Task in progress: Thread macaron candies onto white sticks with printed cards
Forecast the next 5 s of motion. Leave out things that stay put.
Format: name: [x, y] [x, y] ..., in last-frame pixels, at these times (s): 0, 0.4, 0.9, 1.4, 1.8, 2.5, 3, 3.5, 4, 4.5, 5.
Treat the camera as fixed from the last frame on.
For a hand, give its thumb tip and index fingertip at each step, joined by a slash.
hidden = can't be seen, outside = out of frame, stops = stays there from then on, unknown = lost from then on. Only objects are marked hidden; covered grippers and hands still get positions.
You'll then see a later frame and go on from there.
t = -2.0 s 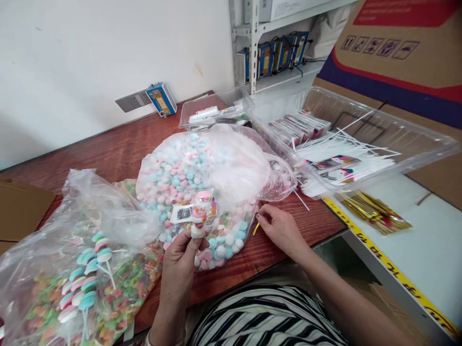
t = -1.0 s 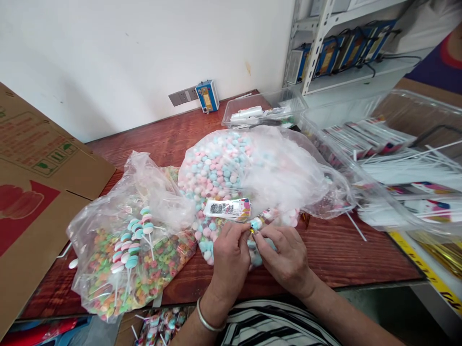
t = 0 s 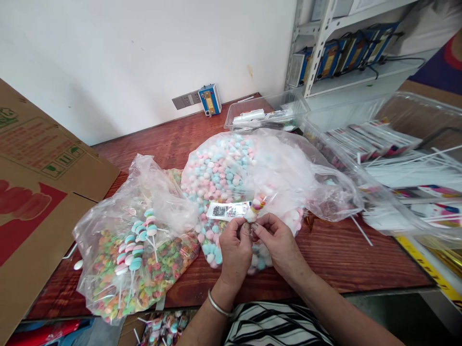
wrapped macaron candy skewer: [255, 209] [250, 207] [257, 209] [230, 231] [196, 254] [125, 322] hidden hidden hidden hidden hidden
clear printed candy wrapper: hidden hidden hidden hidden hidden hidden [226, 213] [224, 213] [221, 217] [214, 228] [207, 231]
left hand: [245, 225]/[250, 224] [244, 224]/[246, 223] [244, 224]/[246, 225] [208, 239]/[210, 227] [130, 267]/[207, 239] [136, 329]/[139, 317] outside [239, 228]/[247, 222] [217, 216]/[218, 212] [207, 221]/[208, 219] [203, 224]/[202, 222]
right hand: [253, 224]/[258, 226] [247, 222]/[249, 223] [246, 225]/[251, 229] [234, 220]/[238, 220] [225, 254]/[220, 252] [177, 296]/[181, 287] [239, 211]/[237, 204] [238, 205]/[232, 206] [231, 216]/[232, 215] [223, 223]/[233, 236] [218, 231]/[214, 227]

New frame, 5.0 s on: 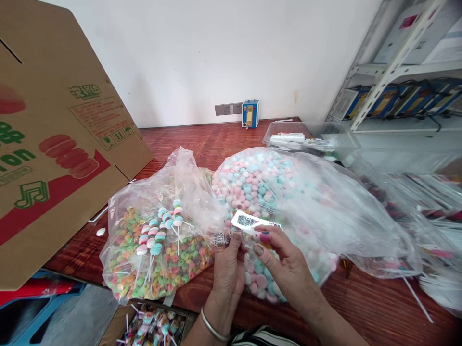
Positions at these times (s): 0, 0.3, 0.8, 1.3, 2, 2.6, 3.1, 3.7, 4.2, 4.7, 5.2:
clear printed candy wrapper: [240, 239] [236, 235] [235, 236] [230, 236] [223, 238] [210, 238] [214, 237] [216, 236] [216, 237] [210, 242] [126, 328]
left hand: [238, 231]/[234, 229] [238, 230]/[233, 229] [234, 226]/[235, 226] [231, 227]/[234, 225] [218, 225]/[223, 231] [214, 230]/[213, 231] [218, 230]/[217, 233] [214, 226]/[215, 231] [218, 233]/[217, 233] [217, 236]/[215, 239] [121, 299]/[116, 313]
right hand: [258, 244]/[252, 239] [258, 240]/[250, 241] [254, 241]/[249, 240] [245, 240]/[239, 245] [239, 251]/[232, 238] [232, 233]/[229, 242] [231, 235]/[223, 236] [225, 250]/[218, 238] [224, 246]/[221, 232] [219, 264]/[212, 244] [190, 241]/[185, 245]

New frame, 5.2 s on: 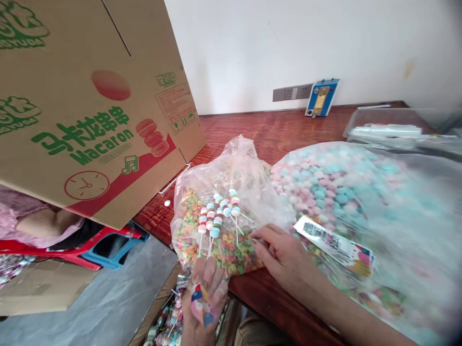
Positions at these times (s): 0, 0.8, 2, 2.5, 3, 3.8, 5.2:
clear printed candy wrapper: [201, 301] [168, 234] [153, 259] [184, 236] [254, 227] [292, 219] [329, 218]
macaron skewer with pink bottom candy: [203, 220] [203, 220] [202, 220] [240, 230] [315, 251] [372, 257] [366, 252]
macaron skewer with blue bottom candy: [235, 203] [229, 229] [241, 202] stops
left hand: [200, 275]/[196, 285] [166, 230]/[165, 233] [148, 255]/[149, 256] [181, 230]/[185, 235] [258, 221]/[252, 224] [306, 216]/[298, 217] [339, 208]/[338, 216]
right hand: [257, 238]/[251, 241] [261, 253]/[264, 265] [209, 240]/[209, 245] unknown

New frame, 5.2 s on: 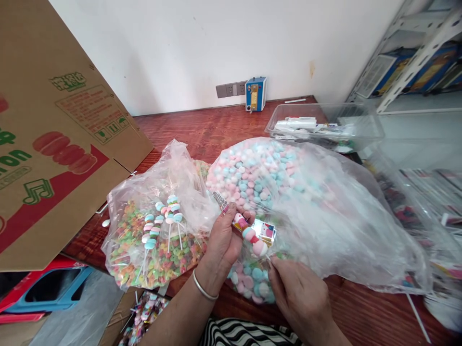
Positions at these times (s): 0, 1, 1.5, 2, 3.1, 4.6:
left hand: [237, 203]/[238, 209] [231, 204]/[243, 216] [233, 207]/[244, 215] [238, 207]/[250, 214] [236, 206]/[239, 206] [254, 213]/[237, 192]
right hand: [271, 269]/[267, 266] [267, 248]/[266, 264] [264, 250]/[258, 261] [263, 252]/[257, 249] [269, 251]/[262, 257] [269, 254]/[265, 253]

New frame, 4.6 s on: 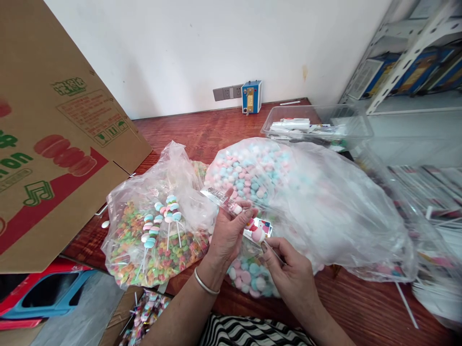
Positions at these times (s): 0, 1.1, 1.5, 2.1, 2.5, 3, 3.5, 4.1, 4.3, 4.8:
clear printed candy wrapper: [231, 208] [238, 215] [238, 219] [239, 215] [235, 213] [250, 220] [256, 223] [252, 228] stops
macaron skewer with pink bottom candy: [248, 224] [254, 231] [253, 233] [256, 232] [244, 236] [250, 250] [252, 257] [255, 258] [256, 259] [258, 261]
left hand: [249, 208]/[233, 190] [241, 202]/[243, 206] [240, 201]/[244, 209] [241, 205]/[239, 205] [235, 202]/[243, 212] unknown
right hand: [264, 248]/[261, 248] [271, 256]/[268, 258] [273, 255]/[270, 259] [277, 256]/[273, 261] [257, 264]/[256, 278] [259, 242]/[258, 251] [260, 246]/[263, 253] [266, 257]/[260, 248] [267, 260]/[260, 249] [271, 255]/[266, 257]

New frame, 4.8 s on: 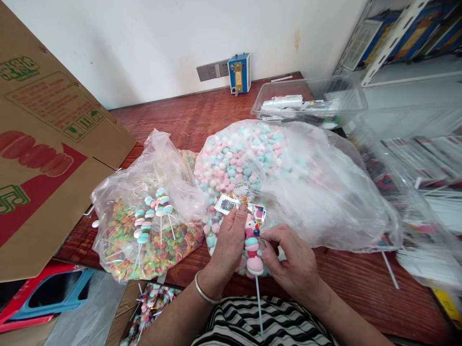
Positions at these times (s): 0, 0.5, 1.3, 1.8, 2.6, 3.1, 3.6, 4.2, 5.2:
clear printed candy wrapper: [248, 213] [245, 216] [215, 204] [220, 198] [231, 210] [232, 209] [233, 209] [241, 202] [235, 208]
macaron skewer with pink bottom candy: [252, 247] [249, 248] [235, 223] [233, 213] [237, 216] [236, 215] [234, 211] [242, 204] [235, 208]
left hand: [246, 204]/[252, 217] [246, 204]/[253, 212] [214, 198]/[219, 203] [220, 185]/[225, 195] [227, 185]/[232, 192] [225, 184]/[229, 188] [225, 184]/[227, 189] [238, 189]/[245, 192] [227, 185]/[229, 181]
right hand: [264, 240]/[260, 242] [262, 241]/[258, 236] [260, 252]/[253, 253] [256, 247]/[249, 232] [258, 242]/[253, 232] [260, 240]/[252, 235] [258, 232]/[250, 242] [259, 230]/[250, 232] [252, 235]/[248, 246]

